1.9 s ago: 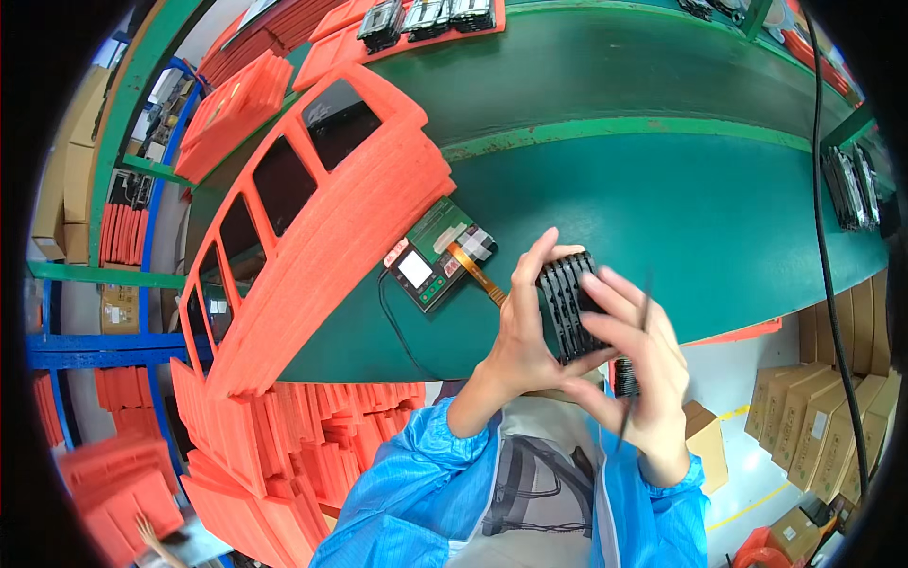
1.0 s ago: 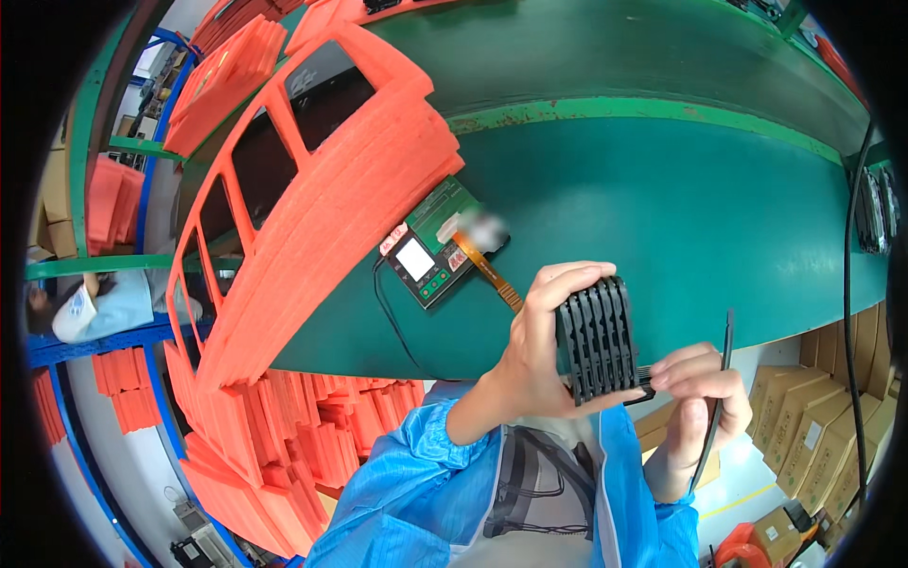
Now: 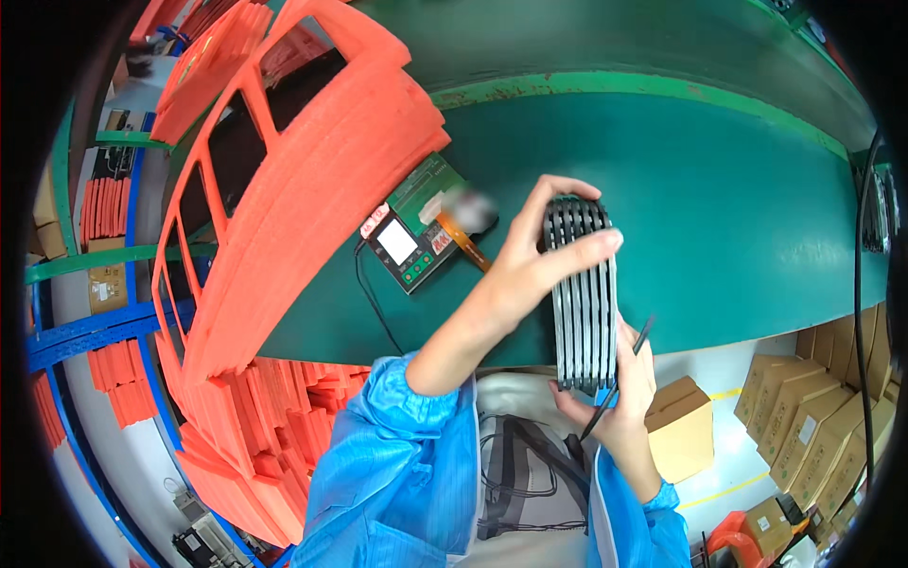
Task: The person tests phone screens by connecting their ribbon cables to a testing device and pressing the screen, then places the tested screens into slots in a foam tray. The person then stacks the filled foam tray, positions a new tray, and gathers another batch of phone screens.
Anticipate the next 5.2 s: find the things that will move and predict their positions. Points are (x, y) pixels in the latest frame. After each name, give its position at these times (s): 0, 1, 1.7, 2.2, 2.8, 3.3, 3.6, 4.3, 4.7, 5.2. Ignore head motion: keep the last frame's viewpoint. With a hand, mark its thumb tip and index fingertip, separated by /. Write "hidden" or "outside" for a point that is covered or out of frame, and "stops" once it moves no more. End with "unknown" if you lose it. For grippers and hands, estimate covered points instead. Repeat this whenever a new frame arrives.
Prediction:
black plastic pry stick: (619, 378) (625, 358) (625, 349) (657, 307) (636, 281) (640, 293) (641, 307) (730, 283) (672, 262) (672, 262)
left hand: (609, 242)/(596, 193) (522, 162)/(596, 206) (613, 275)/(589, 205) (614, 277)/(590, 210) (610, 274)/(582, 198) (582, 284)/(539, 205) (592, 281)/(538, 199) (613, 279)/(556, 190) (610, 280)/(553, 192) (608, 259)/(591, 218)
right hand: (566, 382)/(616, 314) (553, 391)/(611, 307) (548, 404)/(611, 308) (677, 341)/(673, 312) (686, 297)/(656, 283) (682, 293)/(649, 275) (669, 289)/(644, 265) (724, 266)/(721, 263) (707, 292)/(703, 263) (612, 337)/(543, 353)

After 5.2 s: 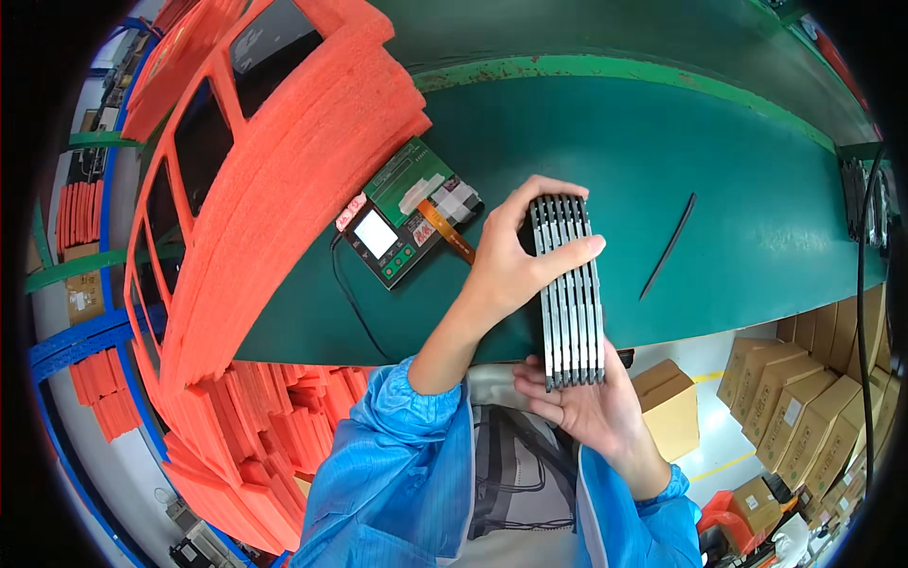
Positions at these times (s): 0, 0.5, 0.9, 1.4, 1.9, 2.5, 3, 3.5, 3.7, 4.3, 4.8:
stack of phone screens: (569, 291) (564, 328) (568, 350) (564, 351) (586, 338) (585, 190) (568, 207) stops
phone screen with metal frame: hidden hidden hidden hidden hidden (585, 191) (630, 183) (582, 325) (524, 349) (542, 354) (543, 351)
orange tester ribbon cable: (445, 230) (445, 230) (445, 230) (445, 230) (445, 230) (445, 230) (445, 230) (445, 230) (445, 230) (462, 249) (464, 248)
left hand: (601, 248)/(581, 204) (597, 351)/(571, 263) (582, 402)/(562, 295) (583, 440)/(535, 301) (591, 471)/(592, 496) (580, 188)/(523, 142) (390, 376)/(396, 352) (317, 562)/outside (263, 545)/(286, 540) (473, 270)/(469, 230) (479, 266)/(470, 237)
right hand: (602, 326)/(531, 345) (624, 358)/(556, 369) (616, 368)/(546, 391) (614, 362)/(544, 377) (624, 283)/(585, 272) (594, 146)/(600, 123) (659, 126)/(638, 122) (592, 289)/(589, 267) (542, 332)/(540, 327) (545, 355)/(546, 355) (543, 359)/(550, 356)

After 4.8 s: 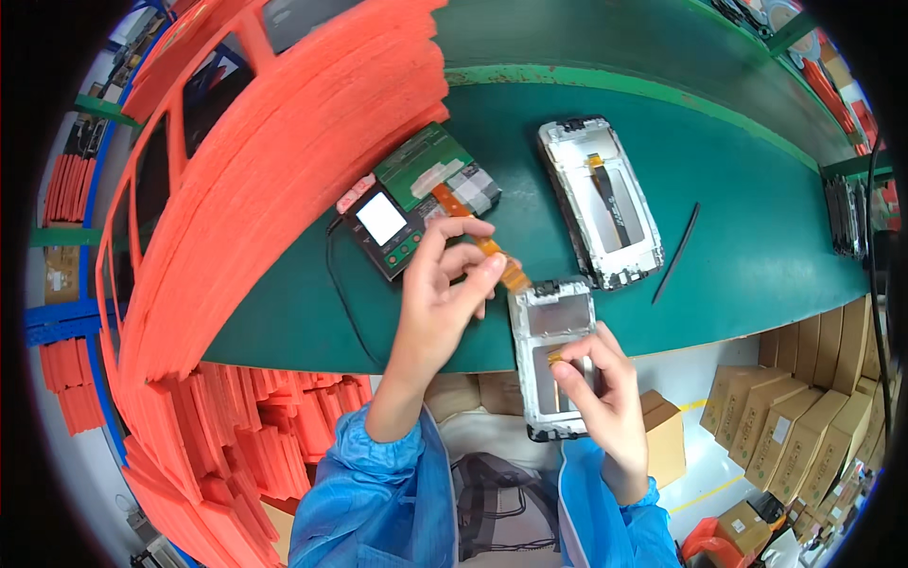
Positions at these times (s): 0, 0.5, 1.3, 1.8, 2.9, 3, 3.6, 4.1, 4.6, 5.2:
phone screen with metal frame: (556, 359) (530, 305) (527, 301) stops
left hand: (496, 260)/(485, 231) (504, 270)/(493, 250) (503, 274)/(493, 257) (499, 267)/(492, 255) (495, 265)/(486, 254) (493, 264)/(486, 254) (493, 265)/(486, 255) (505, 288)/(495, 258) (506, 284)/(491, 258) (503, 280)/(488, 257)
right hand: (556, 367)/(564, 365) (527, 314)/(533, 316) (529, 310)/(533, 317) (527, 311)/(531, 312) (519, 305)/(523, 301) (521, 306)/(523, 301) (520, 306)/(522, 301) (521, 309)/(522, 307) stops

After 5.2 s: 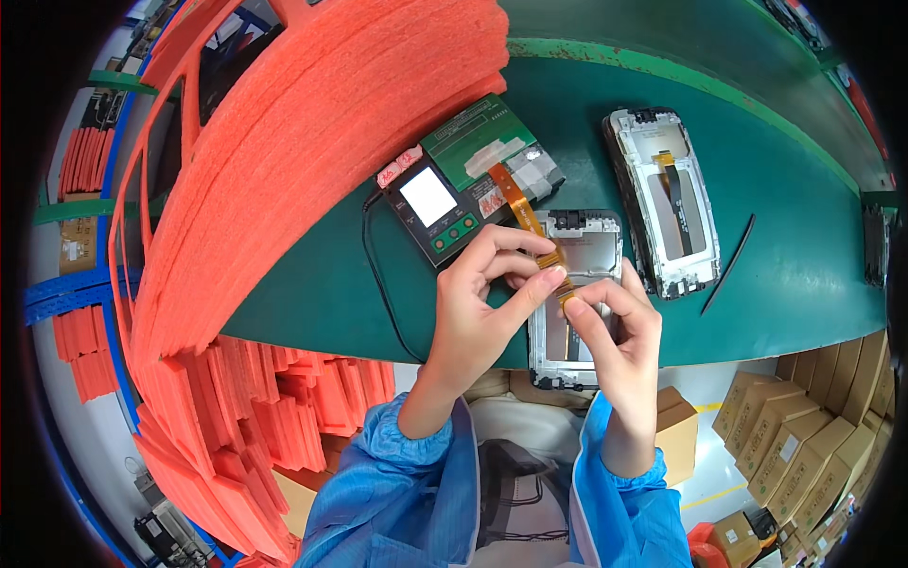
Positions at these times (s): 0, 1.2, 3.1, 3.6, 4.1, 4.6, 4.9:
phone screen with metal frame: (575, 300) (575, 298) (584, 338) (577, 338) (559, 351) (544, 291) (510, 249)
green and black screen tester: (468, 177) (468, 177) (468, 177) (451, 181) (452, 189) (362, 205) (362, 205)
orange tester ribbon cable: (528, 220) (530, 219) (468, 249) stops
left hand: (556, 275)/(541, 247) (556, 284)/(542, 245) (364, 295)/(392, 333) (416, 213)/(373, 150) (447, 262)/(400, 143) (505, 332)/(513, 304) (438, 201)/(485, 196)
right hand: (569, 309)/(570, 312) (568, 304)/(570, 301) (603, 301)/(581, 267) (608, 309)/(585, 274) (593, 324)/(560, 291) (615, 276)/(549, 286) (579, 339)/(556, 322)

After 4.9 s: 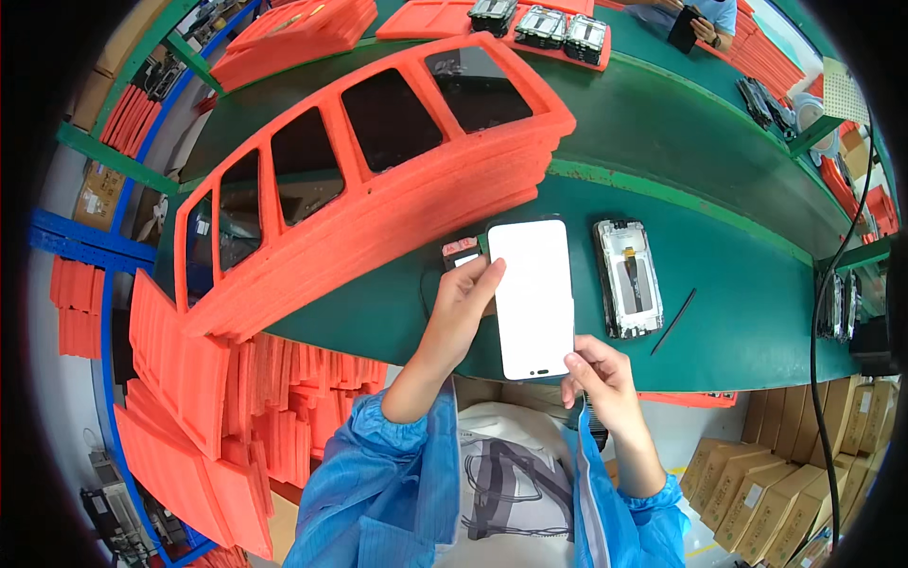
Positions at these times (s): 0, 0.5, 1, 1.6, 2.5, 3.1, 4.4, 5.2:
phone screen with metal frame: (532, 298) (540, 316) (537, 316) (553, 321) (522, 393) (514, 360) (203, 242) (203, 242)
phone screen with metal frame: (631, 277) (631, 277) (631, 277) (631, 277) (631, 277) (631, 277) (651, 289) (561, 358)
orange tester ribbon cable: (535, 284) (535, 284) (535, 284) (535, 284) (529, 298) (534, 297) stops
left hand: (499, 264)/(520, 265) (495, 280)/(523, 283) (491, 282)/(522, 288) (466, 324)/(468, 307) (513, 359)/(518, 355) (476, 397)/(467, 376) (387, 316)/(386, 311) (540, 339)/(538, 328)
right hand: (568, 356)/(553, 349) (540, 347)/(567, 280) (562, 375)/(554, 352) (565, 349)/(566, 346) (544, 383)/(542, 365) (535, 395)/(534, 376) (675, 288)/(674, 271) (560, 363)/(562, 368)

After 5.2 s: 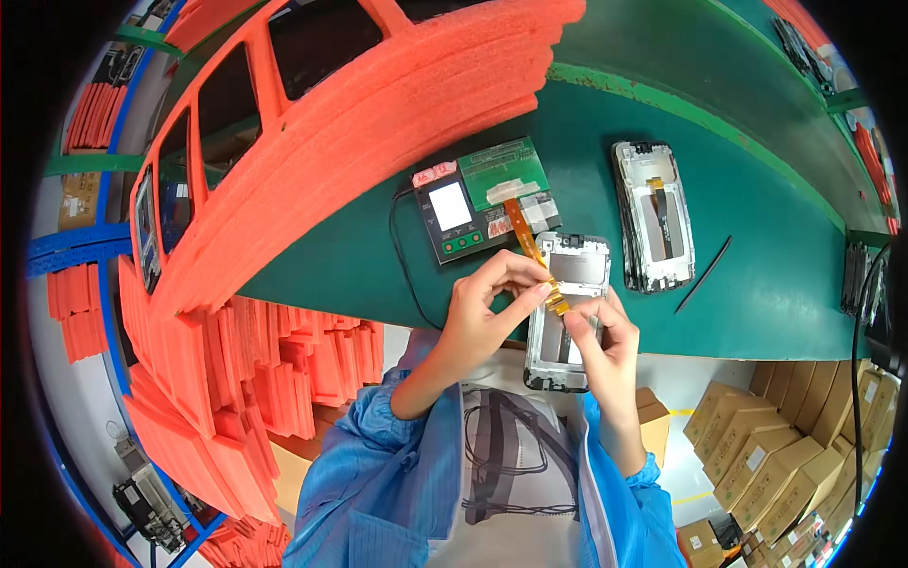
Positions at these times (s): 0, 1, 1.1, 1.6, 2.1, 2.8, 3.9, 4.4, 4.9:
phone screen with metal frame: (567, 312) (562, 311) (562, 311) (562, 312) (563, 310) (563, 311) (562, 268) (546, 263) (544, 267)
orange tester ribbon cable: (532, 253) (530, 247) (528, 247) (528, 247) (525, 249) (522, 242) (516, 222) hidden hidden
left hand: (541, 288)/(539, 274) (544, 300)/(541, 281) (541, 302)/(541, 282) (542, 304)/(541, 286) (542, 304)/(540, 288) (548, 310)/(540, 273) (518, 273)/(531, 269) (497, 253)/(519, 246) (496, 259)/(520, 249)
right hand: (566, 318)/(568, 324) (559, 317)/(557, 317) (558, 315)/(556, 315) (557, 318)/(554, 315) (560, 315)/(558, 316) (564, 309)/(559, 312) (581, 307)/(584, 284) (540, 337)/(581, 254) (536, 343)/(583, 251)

